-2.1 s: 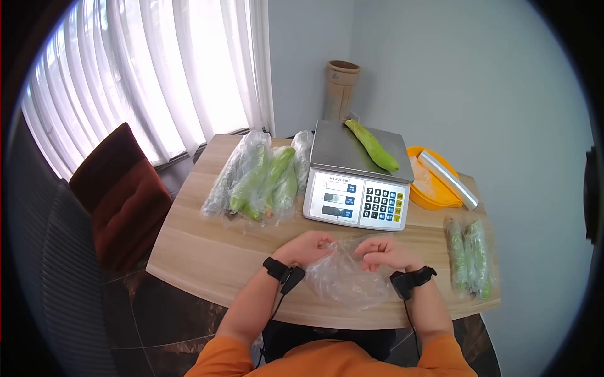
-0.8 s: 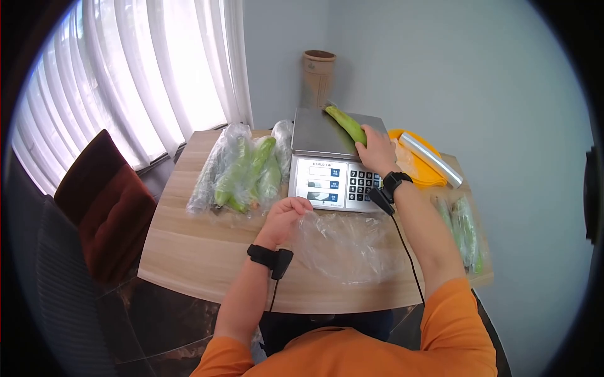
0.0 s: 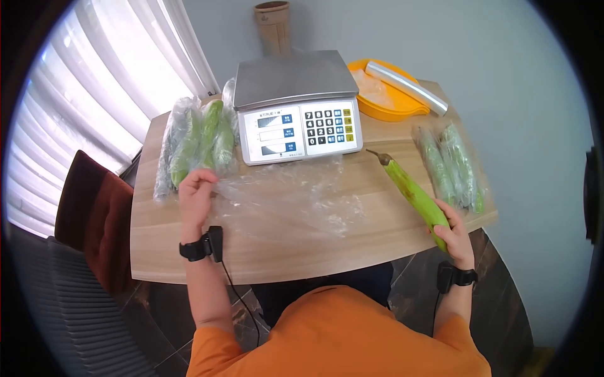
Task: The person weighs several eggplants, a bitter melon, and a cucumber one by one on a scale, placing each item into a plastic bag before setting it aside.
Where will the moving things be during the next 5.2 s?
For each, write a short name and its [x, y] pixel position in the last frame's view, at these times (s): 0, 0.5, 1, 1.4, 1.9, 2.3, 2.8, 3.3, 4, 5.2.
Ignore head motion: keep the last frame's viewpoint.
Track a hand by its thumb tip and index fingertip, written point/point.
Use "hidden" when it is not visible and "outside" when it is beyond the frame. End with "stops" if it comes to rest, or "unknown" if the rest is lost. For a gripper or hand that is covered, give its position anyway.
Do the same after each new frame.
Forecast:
slender green eggplant: [413, 196] [381, 251] [373, 231] [369, 250] [374, 229] [355, 227] [307, 234] [382, 185] [389, 180] [395, 191]
clear plastic bag: [283, 198] [274, 203] [267, 206] [272, 204] [265, 205] [287, 229] [313, 234] [384, 180] [374, 169] [374, 189]
left hand: [208, 183]/[212, 177] [332, 231]/[324, 222] [304, 227]/[311, 218] [317, 237]/[311, 232] [293, 232]/[299, 224] [364, 281]/[374, 280] [434, 293]/[439, 294] [327, 212]/[309, 182] [346, 219]/[345, 221] [318, 208]/[322, 195]
right hand: [435, 228]/[433, 202] [413, 273]/[403, 245] [405, 260]/[398, 232] [405, 271]/[394, 244] [407, 258]/[399, 232] [395, 243]/[377, 228] [370, 242]/[354, 231] [391, 230]/[380, 214] [401, 214]/[382, 201] [406, 217]/[381, 198]

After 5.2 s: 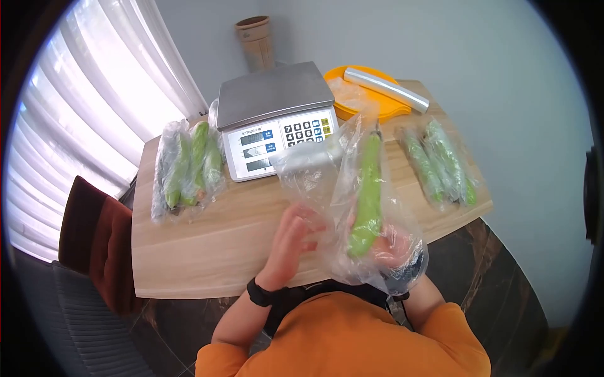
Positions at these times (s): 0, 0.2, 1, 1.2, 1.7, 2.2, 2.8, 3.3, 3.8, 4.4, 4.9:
slender green eggplant: [368, 193] [372, 186] [381, 188] [378, 189] [370, 180] [371, 174] [367, 183] [344, 198] [262, 225] [212, 238] [214, 237]
clear plastic bag: [351, 193] [368, 195] [375, 198] [372, 201] [370, 199] [376, 206] [368, 213] [376, 228] [317, 226] [276, 236] [276, 241]
left hand: [299, 217]/[304, 204] [329, 244]/[306, 211] [336, 223]/[336, 226] [347, 233]/[349, 235] [373, 278]/[370, 279] [385, 316]/[378, 315] [328, 237]/[331, 242] [282, 232]/[286, 233] [267, 242]/[268, 236] [223, 259]/[206, 250] [225, 257]/[206, 247]
right hand: [383, 217]/[359, 202] [376, 216]/[361, 197] [367, 213]/[362, 192] [364, 215]/[356, 204] [366, 183]/[351, 183] [365, 175]/[349, 173] [350, 199]/[340, 190] [332, 227]/[322, 214] [313, 256]/[295, 238] [355, 250]/[355, 250] [316, 254]/[302, 249]

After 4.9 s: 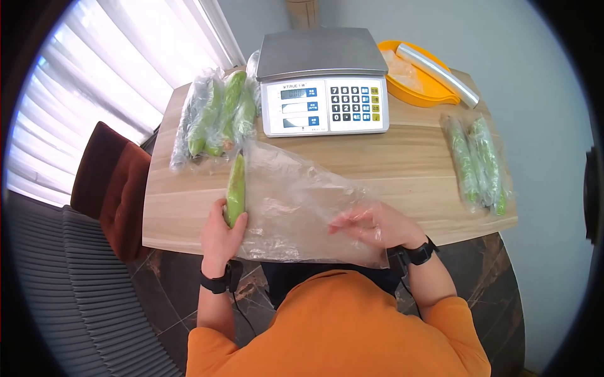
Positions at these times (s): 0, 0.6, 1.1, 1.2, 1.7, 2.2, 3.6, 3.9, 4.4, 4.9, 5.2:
slender green eggplant: [236, 192] [234, 192] [238, 195] [243, 194] [319, 202] [336, 188] [292, 199] [281, 203] [359, 216] [392, 208] [421, 202]
clear plastic bag: [304, 207] [302, 195] [309, 198] [314, 199] [346, 200] [354, 183] [321, 198] [316, 202] [361, 217] [392, 208] [421, 202]
left hand: [244, 216]/[225, 202] [242, 217]/[222, 202] [248, 223]/[229, 208] [252, 224]/[231, 207] [297, 244]/[298, 215] [330, 215]/[328, 190] [295, 202]/[281, 176] [279, 204]/[272, 181] [334, 226]/[326, 199] [380, 227]/[380, 210] [359, 217]/[365, 205]
right hand: [346, 230]/[331, 222] [375, 167]/[397, 137] [370, 235]/[373, 231] [373, 234]/[377, 231] [403, 221]/[401, 217] [358, 232]/[356, 209] [341, 233]/[332, 208] [352, 235]/[349, 206] [381, 209]/[385, 188] [383, 238]/[395, 207] [424, 221]/[429, 190]

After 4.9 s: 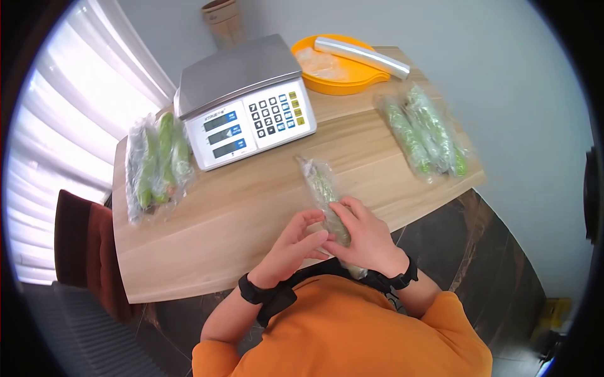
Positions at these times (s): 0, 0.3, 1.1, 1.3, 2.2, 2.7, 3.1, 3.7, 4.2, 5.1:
slender green eggplant: [331, 209] [364, 192] [433, 125] [423, 126] [432, 127] stops
clear plastic bag: [331, 209] [364, 192] [433, 125] [423, 126] [432, 127] stops
curved green eggplant: [146, 173] [146, 173] [146, 173] [146, 173] [146, 173] [146, 173] [146, 173] [144, 170] [202, 223] [250, 241]
clear plastic bag: [148, 172] [148, 172] [148, 172] [148, 172] [148, 172] [148, 172] [148, 172] [145, 167] [219, 209] [276, 195]
left hand: [324, 232]/[323, 213] [301, 228]/[305, 213] [270, 224]/[277, 218] [272, 225]/[278, 219] [269, 225]/[276, 220] [259, 231]/[266, 228] [157, 187]/[152, 184] [144, 180]/[138, 178] [208, 254]/[218, 212] [218, 230]/[246, 216]
right hand: [334, 239]/[336, 206] [373, 210]/[371, 177] [442, 133]/[448, 119] [426, 145]/[438, 120] [405, 152]/[424, 112] [418, 141]/[436, 115] [337, 182]/[334, 183] [341, 175]/[333, 166] [291, 189]/[280, 192] [329, 158]/[321, 165]

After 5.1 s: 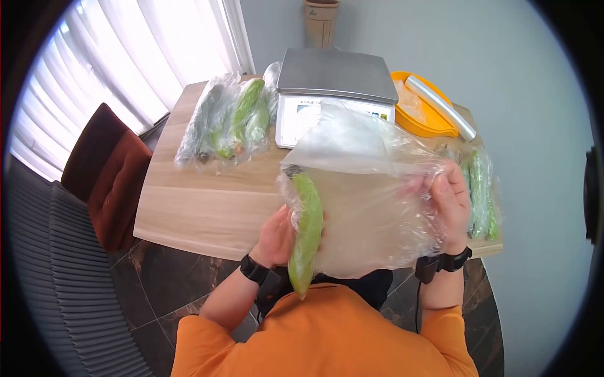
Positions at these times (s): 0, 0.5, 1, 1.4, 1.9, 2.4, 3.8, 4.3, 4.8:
curved green eggplant: [308, 226] [275, 220] [265, 205] [264, 212] [270, 209] [279, 197] [274, 194] [274, 197] [281, 200]
clear plastic bag: [363, 193] [355, 198] [346, 208] [340, 220] [353, 213] [357, 213] [357, 220] [354, 216] [358, 223]
left hand: [283, 204]/[315, 202] [282, 212]/[284, 201] [274, 210]/[278, 183] [274, 215]/[278, 194] [273, 202]/[281, 189] [281, 213]/[291, 188] [281, 198]/[274, 171] [277, 203]/[273, 174] [284, 210]/[282, 178]
right hand: [440, 180]/[430, 183] [447, 182]/[439, 187] [429, 191]/[426, 191] [401, 200]/[402, 207] [415, 223]/[398, 207] [395, 217]/[376, 194] [373, 228]/[371, 199] [394, 223]/[391, 199] [367, 248]/[355, 218]

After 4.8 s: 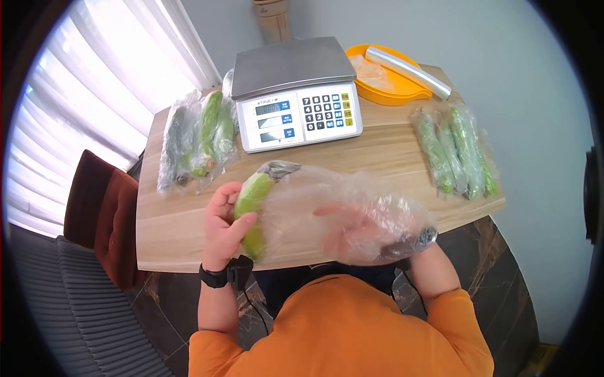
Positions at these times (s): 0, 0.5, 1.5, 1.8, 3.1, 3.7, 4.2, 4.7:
curved green eggplant: [249, 207] [255, 206] [227, 201] [224, 200] [233, 200] [248, 201] [268, 203] [270, 203]
clear plastic bag: [332, 213] [327, 207] [313, 194] [309, 194] [303, 197] [328, 205] [333, 207] [340, 213]
left hand: [254, 217]/[245, 186] [261, 222]/[251, 189] [232, 209]/[216, 181] [227, 206]/[213, 180] [240, 211]/[223, 184] [255, 215]/[240, 184] [274, 221]/[260, 188] [276, 223]/[262, 191]
right hand: [344, 237]/[327, 209] [328, 213]/[319, 186] [387, 164]/[379, 161] [399, 169]/[392, 177] [372, 195]/[372, 201] [343, 237]/[318, 212] [313, 199]/[303, 196] [330, 182]/[323, 167]

